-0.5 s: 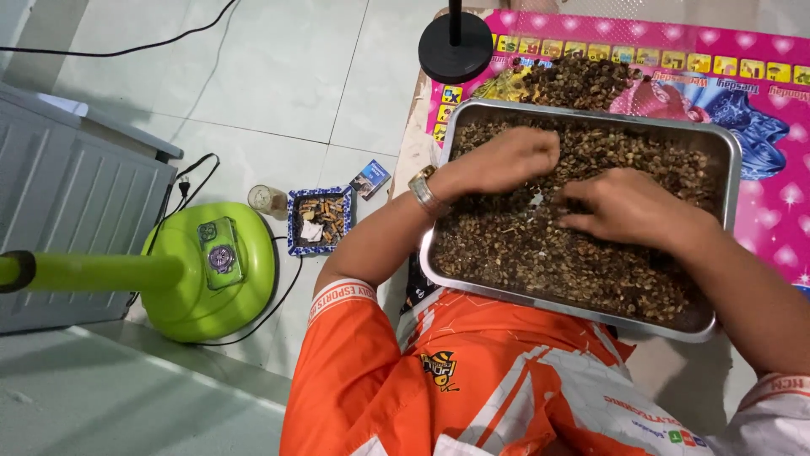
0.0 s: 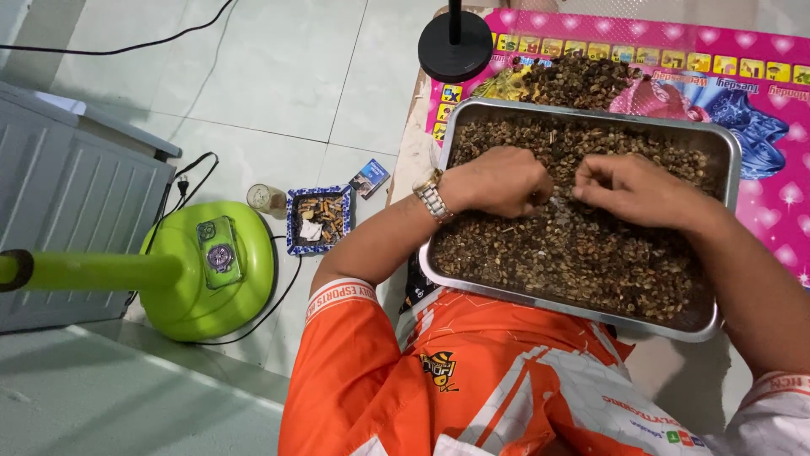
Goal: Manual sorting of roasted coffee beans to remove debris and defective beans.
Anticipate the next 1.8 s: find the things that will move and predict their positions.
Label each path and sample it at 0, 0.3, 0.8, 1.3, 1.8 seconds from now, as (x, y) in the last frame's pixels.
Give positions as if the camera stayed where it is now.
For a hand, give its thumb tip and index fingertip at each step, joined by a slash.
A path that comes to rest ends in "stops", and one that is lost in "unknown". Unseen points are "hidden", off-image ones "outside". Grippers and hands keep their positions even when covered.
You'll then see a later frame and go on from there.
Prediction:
left hand: (529, 208)/(532, 204) (528, 194)/(525, 201) (549, 189)/(522, 187) (530, 212)/(529, 201) (524, 203)/(528, 189)
right hand: (579, 197)/(587, 200) (579, 207)/(573, 203) (574, 222)/(576, 216) (573, 219)/(577, 216) (578, 207)/(583, 204)

